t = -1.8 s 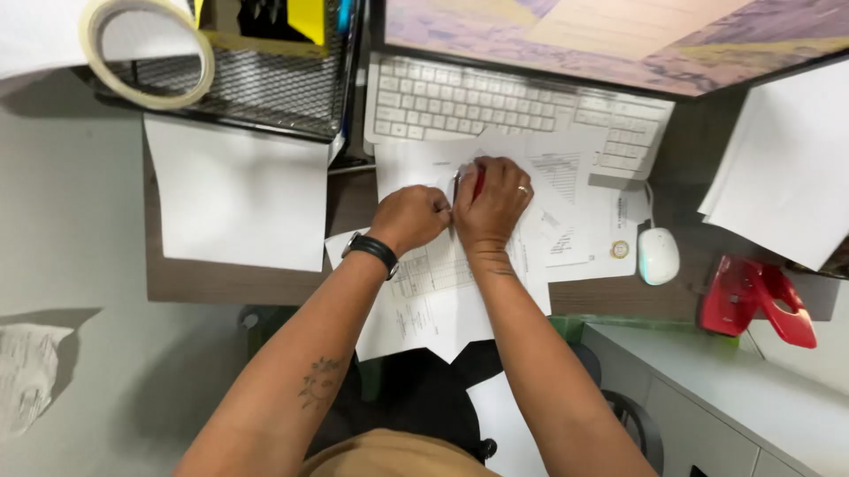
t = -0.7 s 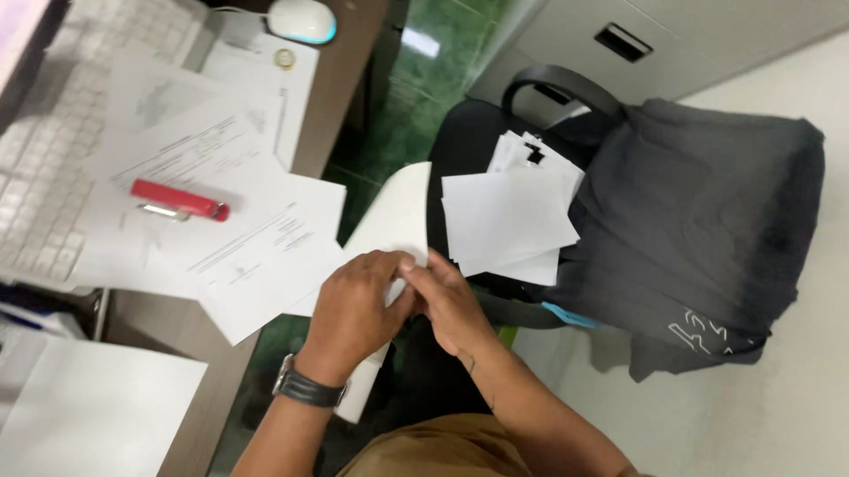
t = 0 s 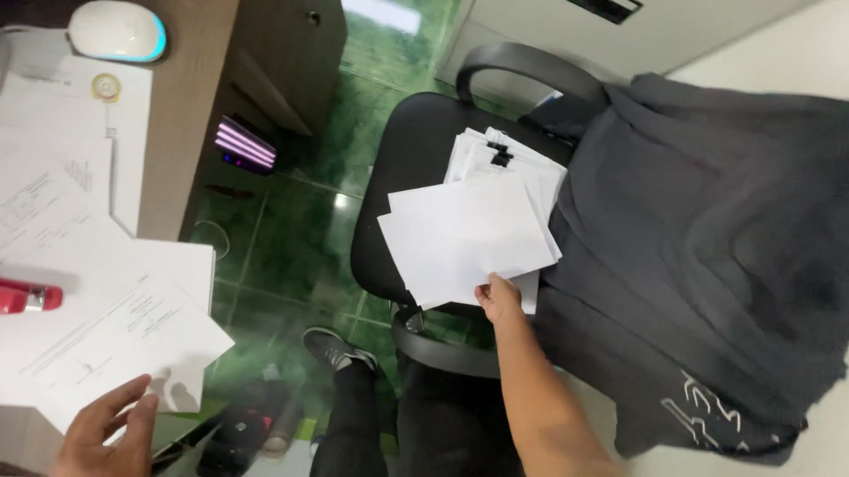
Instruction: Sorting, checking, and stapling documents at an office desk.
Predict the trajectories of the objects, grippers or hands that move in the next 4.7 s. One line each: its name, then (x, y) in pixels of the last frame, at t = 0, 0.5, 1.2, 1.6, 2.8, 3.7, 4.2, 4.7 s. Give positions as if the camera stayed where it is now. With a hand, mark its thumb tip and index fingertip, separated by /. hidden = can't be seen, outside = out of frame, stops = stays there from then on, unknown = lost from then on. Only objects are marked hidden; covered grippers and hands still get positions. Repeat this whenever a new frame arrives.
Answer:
red stapler: (20, 297) (20, 297) outside outside stops
white document with stapled receipt: (467, 238) (399, 257) stops
white printed form with signatures: (93, 305) (93, 305) (93, 305) (93, 305) (61, 265) (68, 291) (37, 362) (90, 382)
left hand: (153, 397)/(144, 387) (54, 426)/(18, 420) (30, 436)/outside (26, 426)/outside outside outside outside outside
right hand: (491, 270)/(489, 272) (381, 247)/(382, 229) (14, 208)/(23, 169) (2, 231)/outside (11, 373)/(22, 375) (17, 274)/(35, 230) outside outside

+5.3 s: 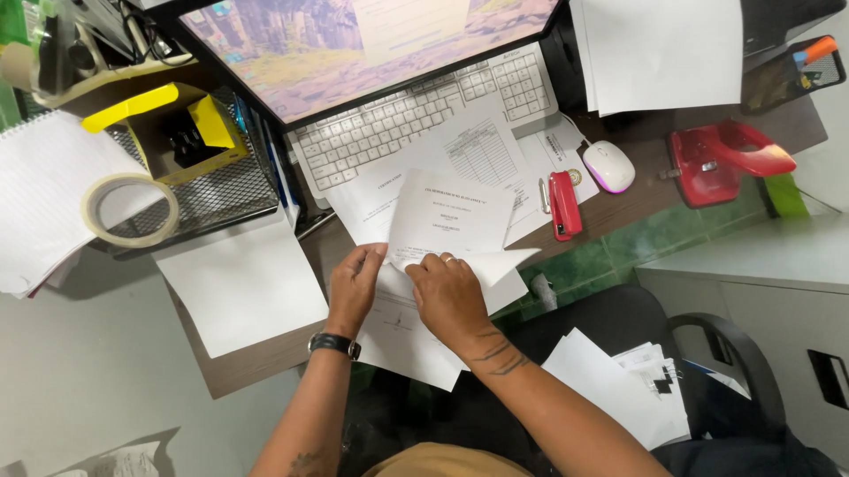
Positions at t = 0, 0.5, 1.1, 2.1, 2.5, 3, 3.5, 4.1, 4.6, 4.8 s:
white printed form with signatures: (422, 311) (434, 307) (425, 292) (467, 308) (547, 317) (583, 208) (560, 215) (718, 80) (658, 37) (681, 13)
bundle of white printed pages: (451, 223) (437, 223) (394, 188) (435, 207) stops
left hand: (383, 249)/(385, 248) (387, 231)/(387, 240) (374, 228)/(380, 238) (362, 241)/(353, 230) (500, 328)/(493, 258) (547, 244)/(533, 237) (513, 194)/(506, 183) (494, 220)/(491, 206) (388, 313)/(386, 303) (398, 317)/(388, 305)
right hand: (418, 289)/(410, 270) (405, 288)/(401, 270) (386, 253)/(383, 241) (499, 244)/(494, 239) (555, 218)/(544, 213) (701, 200)/(659, 184) (641, 203)/(618, 188) (821, 70)/(814, 67) outside outside

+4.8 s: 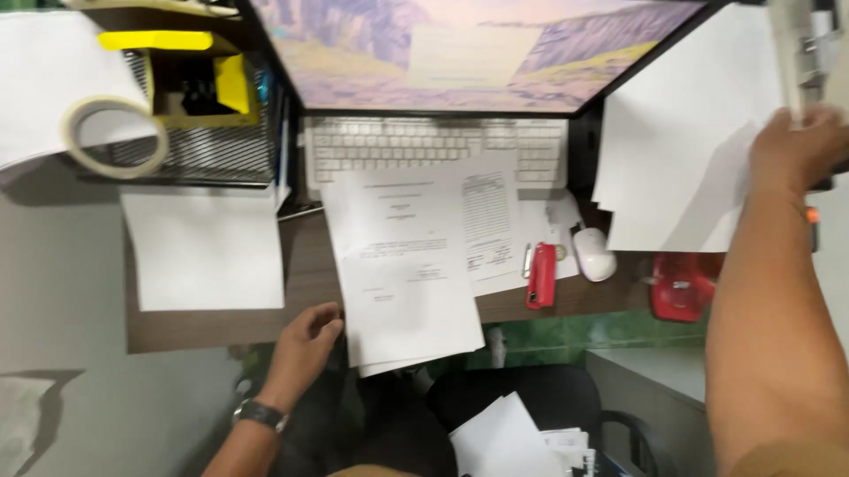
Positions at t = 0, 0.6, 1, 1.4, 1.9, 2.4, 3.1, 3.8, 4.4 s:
white printed form with signatures: (690, 139) (591, 185) stops
bundle of white printed pages: (405, 265) (405, 265) (405, 265) (392, 256) (390, 253) (336, 244) (349, 272) (330, 270) (328, 269)
left hand: (336, 323)/(332, 308) (336, 314)/(333, 304) (339, 326)/(333, 299) (337, 327)/(333, 306) (341, 326)/(334, 311) (351, 271)/(359, 273) (334, 279)/(335, 286) (315, 274)/(325, 275) (315, 278)/(322, 280)
right hand: (786, 115)/(797, 116) (411, 284)/(444, 264) (424, 265)/(459, 251) (436, 262)/(460, 247) (435, 258)/(447, 249) (341, 311)/(348, 290) (421, 289)/(462, 259) (436, 283)/(460, 267) (432, 273)/(448, 266)

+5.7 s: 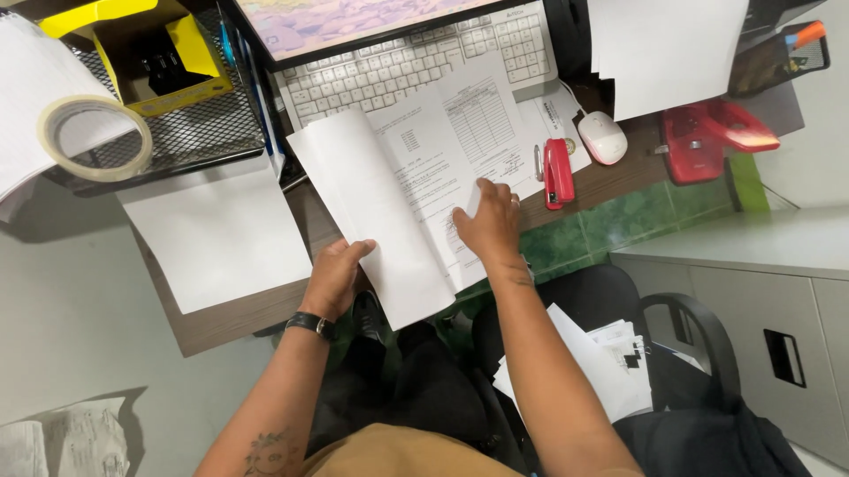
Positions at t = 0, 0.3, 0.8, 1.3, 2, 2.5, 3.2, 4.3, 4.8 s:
bundle of white printed pages: (371, 219) (375, 220) (375, 218) (377, 220) (347, 220) (352, 228) (351, 231) (352, 232) (372, 223)
white printed letter with stamp: (438, 186) (438, 187) (434, 186) (434, 189) (382, 198) (379, 212) (380, 211) (387, 221) (428, 192)
right hand: (456, 211)/(483, 180) (456, 200)/(482, 175) (450, 184)/(477, 161) (446, 178)/(474, 156) (377, 259)/(382, 235) (381, 264)/(392, 221) (383, 261)/(389, 227) (399, 251)/(407, 217) (447, 225)/(459, 198)

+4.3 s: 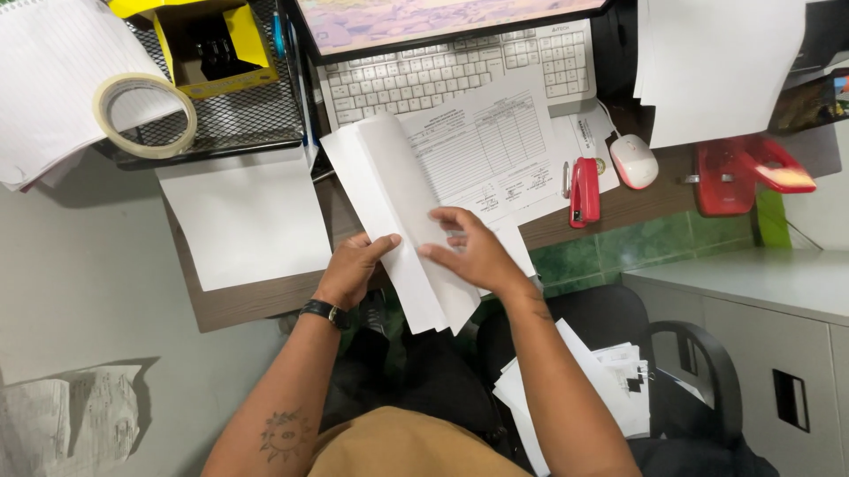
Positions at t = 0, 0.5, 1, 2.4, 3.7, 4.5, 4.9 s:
bundle of white printed pages: (381, 225) (401, 219) (393, 220) (396, 215) (401, 221) stops
white printed letter with stamp: (424, 219) (469, 196) stops
right hand: (426, 250)/(437, 217) (476, 230)/(490, 205) (403, 265)/(429, 226) (398, 267)/(424, 230) (412, 261)/(424, 235) (411, 267)/(427, 235) (411, 268)/(441, 222)

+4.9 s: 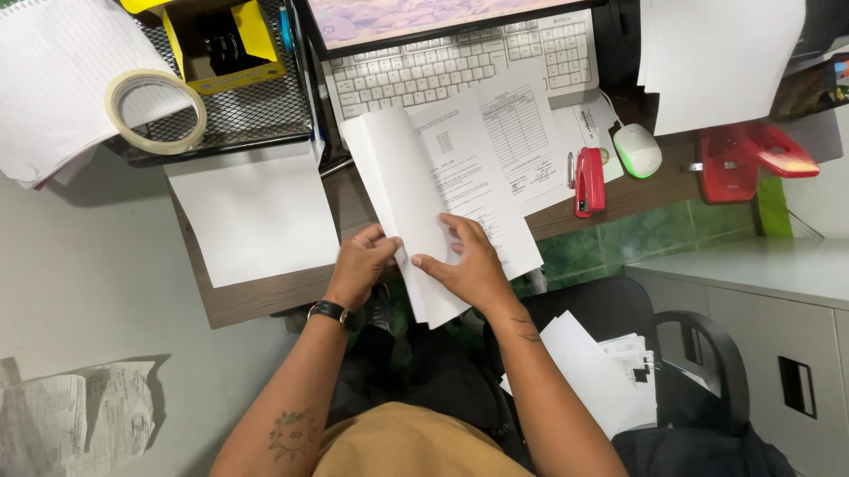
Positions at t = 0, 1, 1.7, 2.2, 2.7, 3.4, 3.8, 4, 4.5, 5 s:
bundle of white printed pages: (401, 215) (398, 215) (384, 218) (406, 204) (477, 163) (382, 188) (336, 205) (316, 193) (563, 380) (537, 373)
white printed letter with stamp: (474, 188) (467, 188) (450, 201) stops
left hand: (399, 240)/(403, 234) (374, 243)/(383, 220) (366, 246)/(369, 222) (430, 265)/(454, 249) (360, 242)/(379, 153) (345, 208)/(348, 199) (331, 228)/(326, 213) (347, 234)/(339, 211) (450, 286)/(446, 252) (375, 250)/(375, 227)
right hand: (413, 262)/(443, 215) (505, 210)/(502, 208) (509, 213)/(521, 195) (474, 225)/(451, 201) (531, 209)/(540, 170) (446, 232)/(455, 221) (405, 236)/(410, 220) (410, 253)/(416, 238) (548, 397)/(542, 381) (523, 394)/(513, 386)

